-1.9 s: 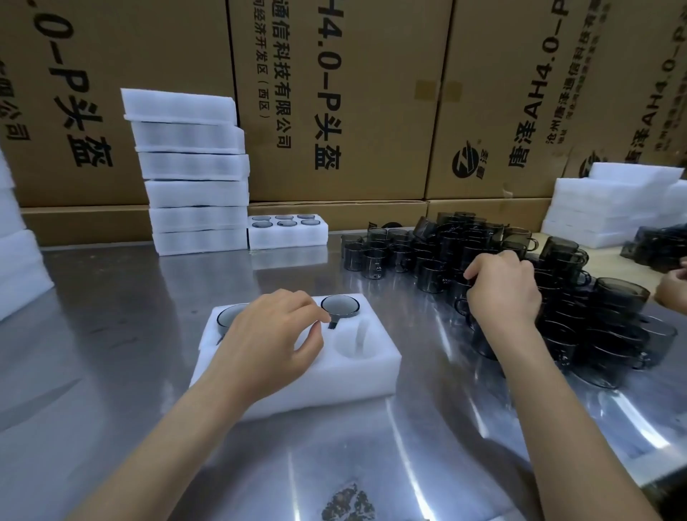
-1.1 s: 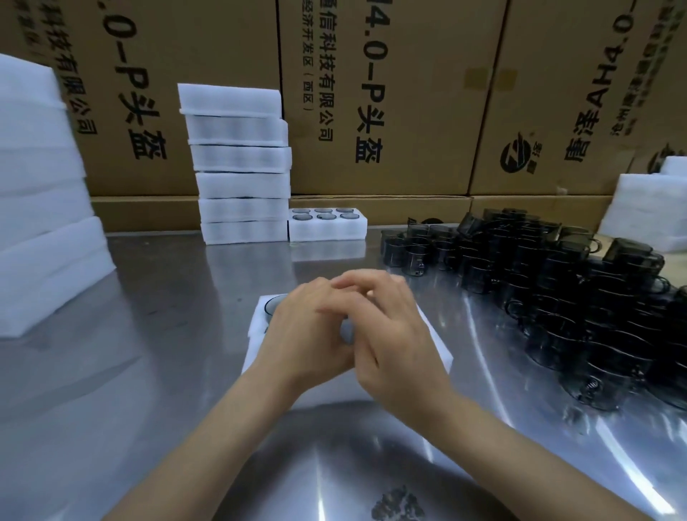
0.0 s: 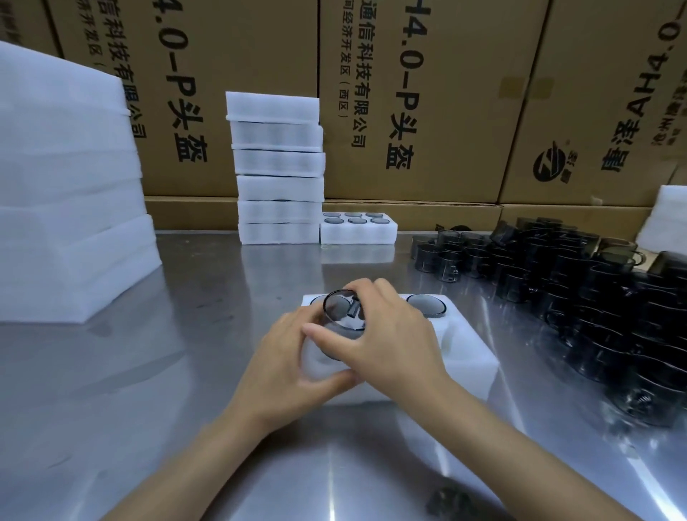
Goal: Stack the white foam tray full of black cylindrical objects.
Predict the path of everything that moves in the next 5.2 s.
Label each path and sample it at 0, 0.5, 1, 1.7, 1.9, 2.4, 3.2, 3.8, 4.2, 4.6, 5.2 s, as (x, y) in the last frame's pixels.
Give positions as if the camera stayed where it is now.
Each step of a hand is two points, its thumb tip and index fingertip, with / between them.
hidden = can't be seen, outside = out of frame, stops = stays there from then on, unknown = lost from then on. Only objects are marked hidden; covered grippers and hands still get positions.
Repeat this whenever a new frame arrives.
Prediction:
dark glass cup: (343, 320) (334, 331) (334, 332) (335, 332) (334, 333) (332, 344) (348, 345) stops
dark glass cup: hidden hidden hidden hidden hidden hidden hidden (524, 321) (516, 321) (406, 313) (397, 329)
left hand: (368, 369)/(353, 303) (339, 355)/(339, 322) (338, 360)/(339, 325) (336, 361)/(341, 310) (320, 346)/(327, 287) (315, 358)/(329, 342) (273, 330)/(288, 320) (279, 344)/(302, 339) (283, 341)/(305, 336) (289, 343)/(309, 337) (292, 338)/(313, 334)
right hand: (302, 330)/(338, 301) (319, 343)/(335, 304) (322, 341)/(335, 293) (319, 343)/(337, 282) (356, 321)/(353, 271) (344, 362)/(314, 315) (457, 293)/(465, 262) (522, 332)/(538, 300) (502, 321)/(517, 291) (372, 329)/(393, 276) (365, 341)/(377, 294)

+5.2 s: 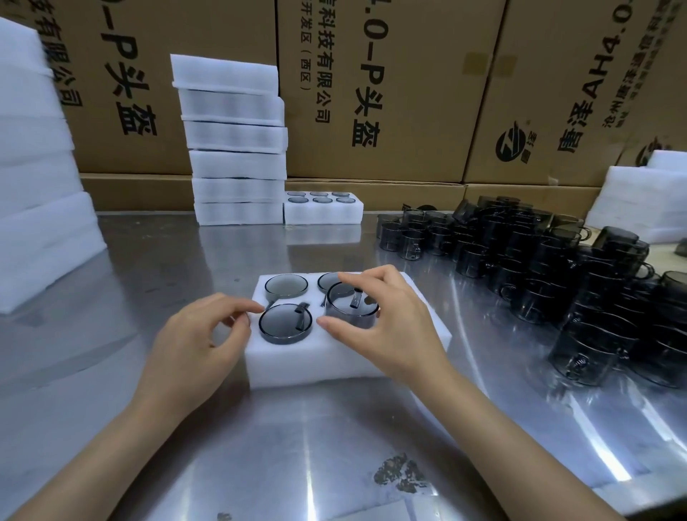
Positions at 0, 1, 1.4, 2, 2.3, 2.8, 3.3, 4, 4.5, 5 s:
dark glass cup: (351, 305) (347, 320) stops
dark glass cup: hidden hidden hidden (553, 346) (476, 319) (455, 278) (409, 304) (408, 306) (411, 307) (407, 316)
left hand: (243, 319)/(265, 314) (328, 373)/(336, 321) (327, 368)/(334, 322) (316, 354)/(327, 313) (318, 351)/(328, 311) (317, 352)/(327, 314) (311, 351)/(326, 309) (321, 354)/(336, 314) (402, 347)/(408, 278) (409, 367)/(404, 302)
right hand: (317, 319)/(331, 271) (328, 337)/(343, 289) (369, 296)/(372, 277) (478, 316)/(507, 304) (456, 306)/(467, 284) (460, 291)/(454, 284) (411, 311)/(413, 310) (390, 301)/(397, 296) (437, 296)/(424, 262) (422, 312)/(404, 280)

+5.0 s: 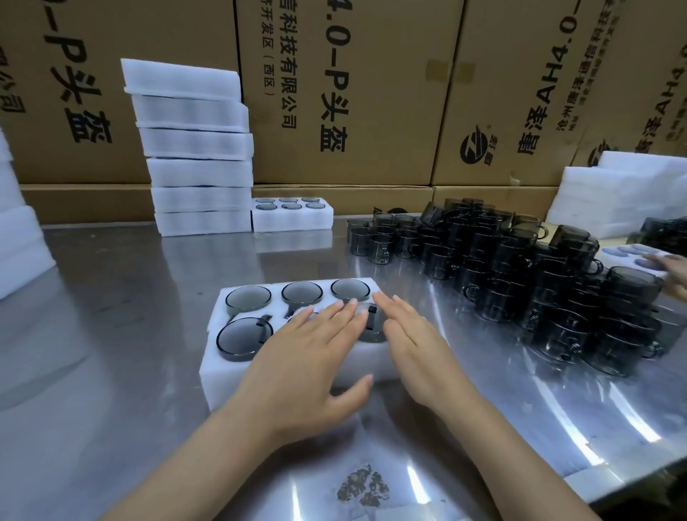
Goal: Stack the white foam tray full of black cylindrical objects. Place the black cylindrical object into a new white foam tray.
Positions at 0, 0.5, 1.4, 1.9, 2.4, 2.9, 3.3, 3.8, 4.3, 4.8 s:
white foam tray: (307, 337) (307, 337) (306, 302) (291, 258) (310, 180) (296, 190) stops
dark glass cup: (244, 338) (244, 338) (240, 303) (253, 244) (273, 169) (266, 178) stops
dark glass cup: (311, 331) (311, 331) (304, 293) (298, 245) (306, 172) (293, 179) stops
dark glass cup: (370, 323) (371, 324) (354, 280) (334, 242) (335, 173) (318, 179) stops
left hand: (372, 376)/(367, 309) (376, 376)/(365, 297) (257, 308)/(248, 302) (250, 259)/(231, 252) (261, 277)/(254, 263) (255, 271)/(244, 243) (257, 269)/(260, 243) (257, 268)/(256, 254) (256, 280)/(254, 269) outside
right hand: (387, 318)/(369, 286) (380, 318)/(373, 293) (366, 283)/(346, 283) (301, 253)/(301, 266) (303, 169)/(313, 185) (294, 177)/(296, 190) (290, 182)/(300, 202) (280, 216)/(288, 211) (280, 273)/(286, 267) (280, 313)/(274, 307)

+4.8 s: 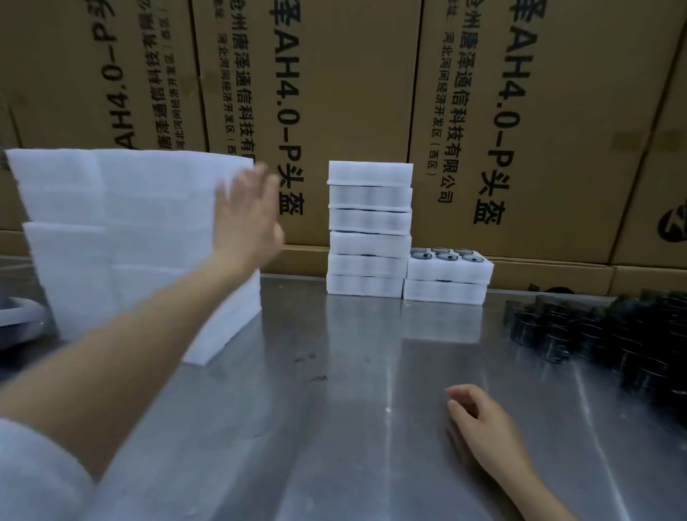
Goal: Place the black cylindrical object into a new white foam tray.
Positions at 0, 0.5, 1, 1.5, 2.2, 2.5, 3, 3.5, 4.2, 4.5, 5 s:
white foam tray: (177, 172) (189, 162) (374, 194) (497, 457) (512, 458) (512, 458) (511, 459) (508, 469) (515, 459) (510, 455) (511, 464)
dark glass cup: (554, 347) (554, 347) (554, 347) (554, 347) (555, 353) (561, 367) (566, 381) (491, 394) (495, 404) (451, 387) (441, 391)
left hand: (271, 222)/(268, 174) (200, 181)/(175, 157) (329, 246)/(317, 224) (418, 413)/(421, 381) (393, 363)/(396, 351) (385, 360)/(394, 350) (390, 360)/(397, 352) (436, 406)/(420, 364) (424, 396)/(412, 359) (413, 395)/(410, 358) (413, 389)/(440, 368)
right hand: (449, 404)/(443, 396) (450, 407)/(442, 400) (496, 387)/(482, 383) (593, 378)/(565, 374) (557, 355)/(562, 351) (551, 357)/(550, 362) (564, 362)/(565, 381) (453, 376)/(469, 385) (478, 402)/(467, 374) (453, 412)/(439, 378) (450, 411)/(430, 386)

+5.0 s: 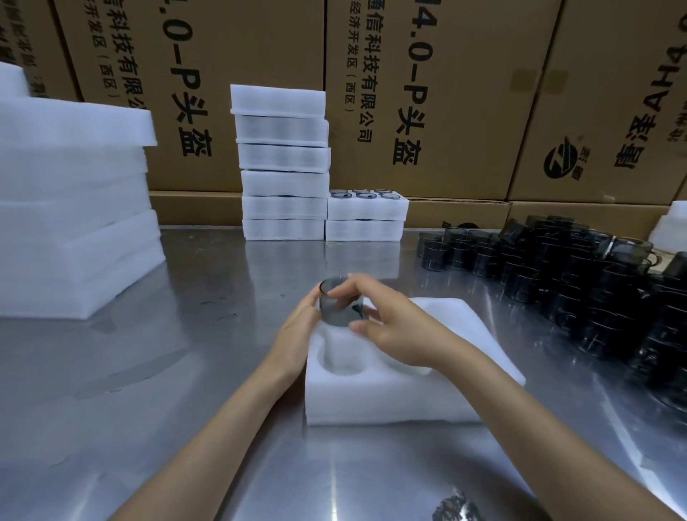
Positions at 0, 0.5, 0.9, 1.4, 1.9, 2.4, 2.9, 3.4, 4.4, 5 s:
dark glass cup: hidden hidden hidden (513, 281) (519, 284) (492, 290) (490, 305) (434, 278) (403, 296) (394, 299)
left hand: (319, 308)/(342, 284) (319, 306)/(332, 276) (317, 318)/(341, 309) (329, 335)/(341, 300) (324, 335)/(341, 301) (322, 332)/(341, 303) (322, 330)/(341, 299) (358, 300)/(352, 261) (381, 296)/(392, 259) (378, 298)/(383, 260)
right hand: (351, 321)/(330, 299) (370, 305)/(347, 269) (362, 321)/(344, 296) (499, 284)/(495, 270) (510, 292)/(527, 274) (476, 292)/(496, 303) (468, 302)/(499, 306) (422, 280)/(428, 239) (395, 311)/(411, 276) (378, 308)/(408, 286)

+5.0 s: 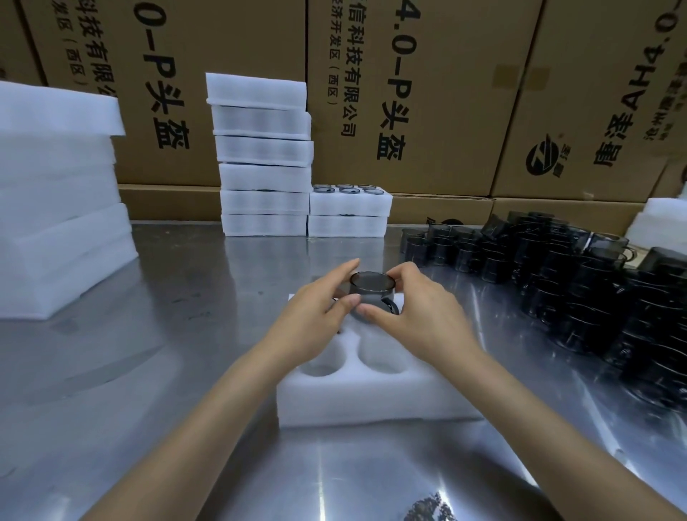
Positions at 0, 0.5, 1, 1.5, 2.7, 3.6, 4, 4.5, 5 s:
dark glass cup: (371, 295) (373, 298) (373, 307) (374, 308) (370, 314) stops
dark glass cup: (415, 248) (415, 248) (415, 248) (415, 248) (417, 252) (446, 292) (462, 263) (429, 298) (430, 304)
left hand: (355, 294)/(360, 256) (335, 293)/(359, 257) (350, 317)/(386, 284) (361, 319)/(390, 312) (307, 298)/(320, 283) (305, 301)/(321, 287) (298, 302)/(313, 288) stops
right hand: (355, 305)/(386, 281) (417, 268)/(410, 242) (400, 316)/(365, 283) (390, 320)/(358, 304) (412, 264)/(421, 238) (430, 293)/(439, 293) (455, 260)/(481, 241) (405, 303)/(419, 274) (444, 270)/(437, 260)

